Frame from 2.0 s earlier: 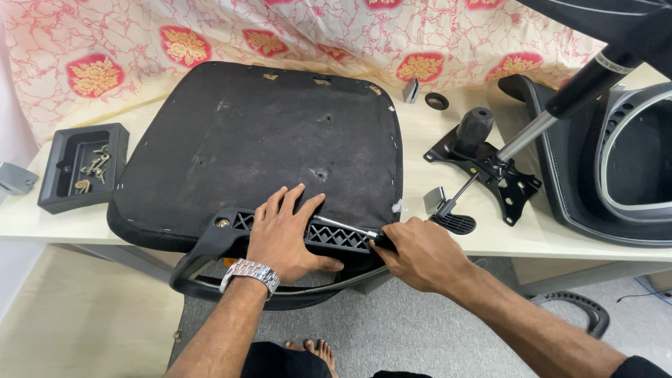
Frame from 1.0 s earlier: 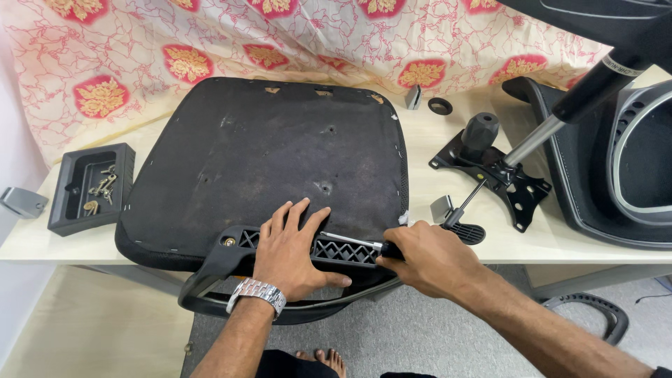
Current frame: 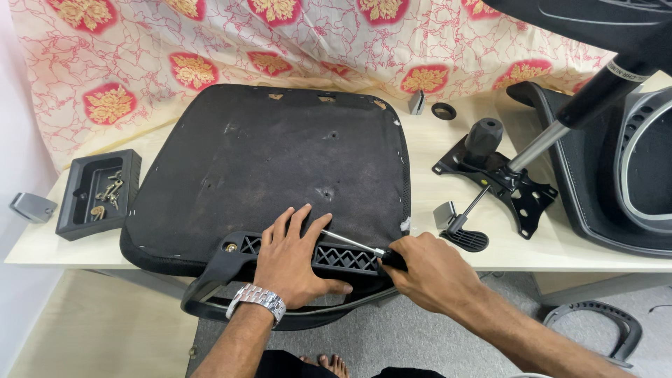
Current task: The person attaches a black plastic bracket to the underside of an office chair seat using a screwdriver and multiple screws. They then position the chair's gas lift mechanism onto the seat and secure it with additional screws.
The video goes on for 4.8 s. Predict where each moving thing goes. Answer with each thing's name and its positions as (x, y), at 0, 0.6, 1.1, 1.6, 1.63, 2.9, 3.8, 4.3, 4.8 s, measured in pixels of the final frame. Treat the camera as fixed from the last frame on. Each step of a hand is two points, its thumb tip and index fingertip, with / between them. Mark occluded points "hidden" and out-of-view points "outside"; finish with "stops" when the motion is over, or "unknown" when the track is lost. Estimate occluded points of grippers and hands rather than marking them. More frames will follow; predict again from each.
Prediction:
black-handled screwdriver: (380, 253) (380, 252) (386, 245) (401, 231) (401, 231) (386, 234) (414, 230) (421, 228) (420, 232)
left hand: (352, 296)/(328, 214) (351, 296)/(326, 213) (352, 296)/(328, 214) (350, 294)/(330, 219) (354, 296)/(338, 225) (385, 289)/(376, 251) (399, 261)/(387, 257) (405, 267)/(396, 250) (398, 280)/(402, 256)
right hand: (382, 265)/(393, 272) (377, 270)/(392, 266) (385, 263)/(400, 271) (393, 259)/(406, 266) (393, 259)/(406, 266) (385, 268)/(401, 269) (402, 235)/(406, 257) (404, 239)/(411, 260) (404, 241)/(409, 262)

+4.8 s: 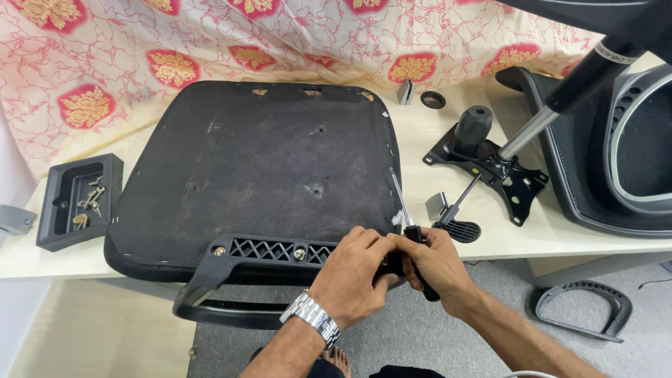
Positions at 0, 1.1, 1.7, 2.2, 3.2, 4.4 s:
black-handled screwdriver: (411, 226) (417, 237) (412, 240) (411, 241) (408, 237) (413, 235)
left hand: (389, 276)/(392, 251) (387, 263)/(378, 256) (388, 259)/(377, 239) (385, 257)/(377, 242) (386, 261)/(358, 240) (386, 262)/(372, 262)
right hand: (394, 236)/(401, 256) (391, 284)/(399, 256) (389, 284)/(397, 260) (387, 284)/(397, 261) (388, 286)/(394, 263) (389, 255)/(402, 265)

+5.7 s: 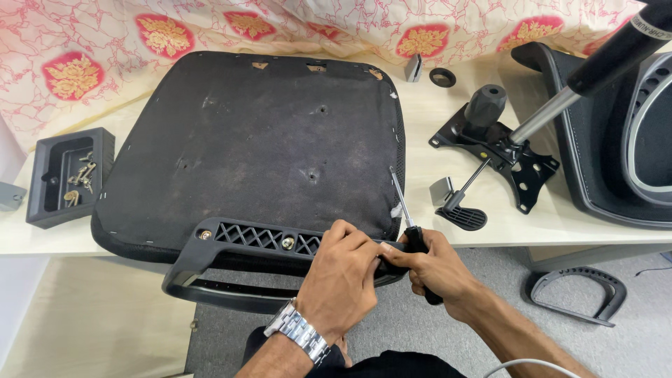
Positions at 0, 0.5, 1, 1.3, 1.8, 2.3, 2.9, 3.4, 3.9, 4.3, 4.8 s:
left hand: (375, 262)/(382, 253) (381, 266)/(372, 239) (377, 267)/(374, 246) (372, 263)/(378, 254) (382, 271)/(377, 241) (386, 264)/(372, 257) (378, 260)/(375, 250) (383, 258)/(369, 253) (370, 252)/(377, 256) (381, 248)/(372, 244) (374, 250)/(372, 244)

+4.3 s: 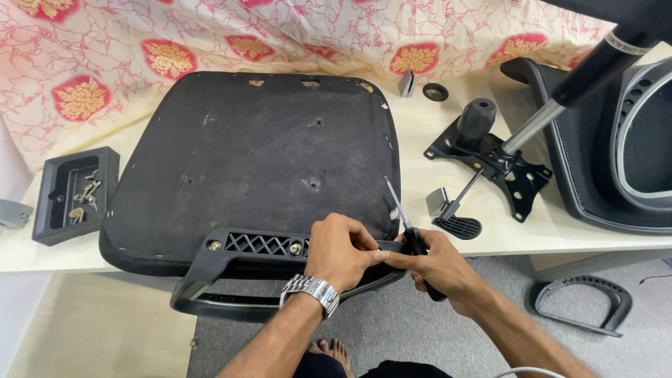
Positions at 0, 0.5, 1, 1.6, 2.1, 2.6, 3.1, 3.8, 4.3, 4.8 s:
black-handled screwdriver: (408, 228) (407, 226) (403, 221) (405, 221) (358, 222) (292, 210) (282, 185) (306, 155) (323, 135) (308, 156)
gas lift with mounting plate and chair base: (520, 138) (520, 138) (520, 138) (520, 138) (520, 138) (520, 138) (520, 138) (520, 138) (520, 138) (544, 145)
black plastic armrest bracket: (291, 248) (290, 250) (292, 252) (292, 248) (286, 249) (304, 261) stops
left hand: (382, 254)/(373, 249) (375, 256)/(374, 250) (372, 249)/(370, 249) (373, 260)/(363, 256) (348, 254)/(344, 251) (178, 241)/(174, 240) (82, 220)/(75, 223) (157, 180)/(151, 181) (320, 167)/(327, 170) (315, 180)/(305, 195)
right hand: (383, 253)/(397, 256) (379, 257)/(396, 258) (378, 260)/(397, 258) (379, 256)/(394, 256) (354, 250)/(368, 242) (289, 239)/(311, 234) (267, 196)/(289, 209) (289, 154)/(295, 175) (343, 138)/(336, 148) (557, 98)/(580, 110)

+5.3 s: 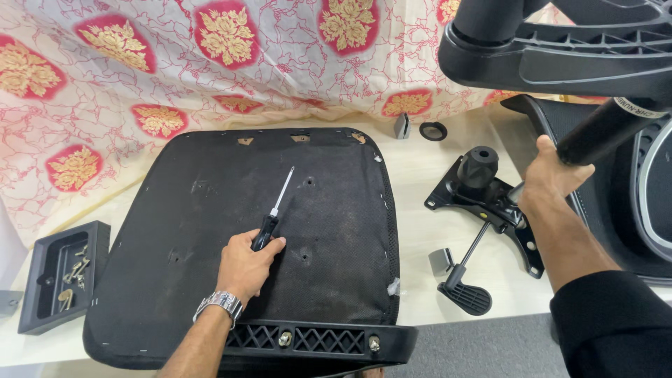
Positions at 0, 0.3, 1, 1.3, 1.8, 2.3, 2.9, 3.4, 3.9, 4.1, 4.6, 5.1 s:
black-handled screwdriver: (272, 215) (275, 214) (270, 216) (237, 216) (150, 233) (123, 248) (126, 246) (120, 248) (124, 247) (126, 247) (122, 239) (138, 243)
gas lift with mounting plate and chair base: (531, 186) (539, 185) (503, 143) (450, 121) (318, 146) (261, 162) (246, 171) (246, 177) (246, 182) (233, 183) stops
black plastic armrest bracket: (281, 338) (281, 338) (281, 338) (281, 338) (281, 338) (281, 338) (281, 338) (281, 338) (281, 338) (281, 338) (291, 330) (299, 331)
left hand: (284, 240)/(275, 258) (285, 238)/(276, 257) (279, 242)/(267, 260) (251, 238)/(235, 258) (167, 254)/(161, 274) (140, 268)/(135, 290) (141, 266)/(137, 290) (135, 266)/(134, 289) (138, 266)/(138, 288) (141, 269)/(139, 288) (149, 265)/(115, 259) (159, 271)/(129, 275)
right hand: (540, 140)/(572, 154) (550, 140)/(579, 155) (524, 68)/(553, 85) (453, 41)/(488, 52) (288, 79)/(318, 87) (229, 98)/(261, 99) (217, 116)/(238, 119) (223, 127)/(239, 130) (216, 137)/(234, 138) (206, 158)/(226, 157) (363, 237)/(413, 217) (311, 244)/(341, 212)

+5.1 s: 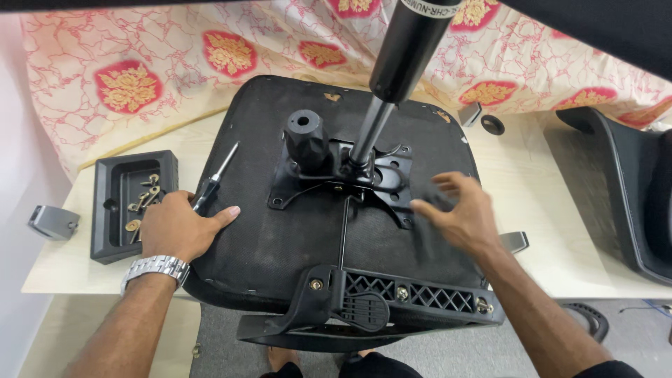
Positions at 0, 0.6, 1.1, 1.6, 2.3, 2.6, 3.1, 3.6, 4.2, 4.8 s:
black-handled screwdriver: (213, 181) (213, 181) (207, 185) (204, 206) (203, 203) (205, 199) (210, 191) (282, 219) (301, 215) (309, 214)
left hand: (237, 215)/(194, 214) (237, 217)/(192, 216) (235, 224)/(188, 237) (240, 243)/(196, 252) (240, 239)/(190, 241) (241, 235)/(187, 231) (232, 211)/(208, 217) (221, 225)/(223, 233) (150, 241)/(145, 232) (144, 207)/(139, 206)
right hand: (411, 212)/(434, 187) (390, 220)/(383, 194) (391, 215)/(383, 192) (382, 213)/(383, 196) (372, 205)/(390, 202) (380, 202)/(384, 192) (273, 209)/(280, 221) (280, 221)/(283, 247) (303, 228)/(309, 249) (317, 220)/(313, 243)

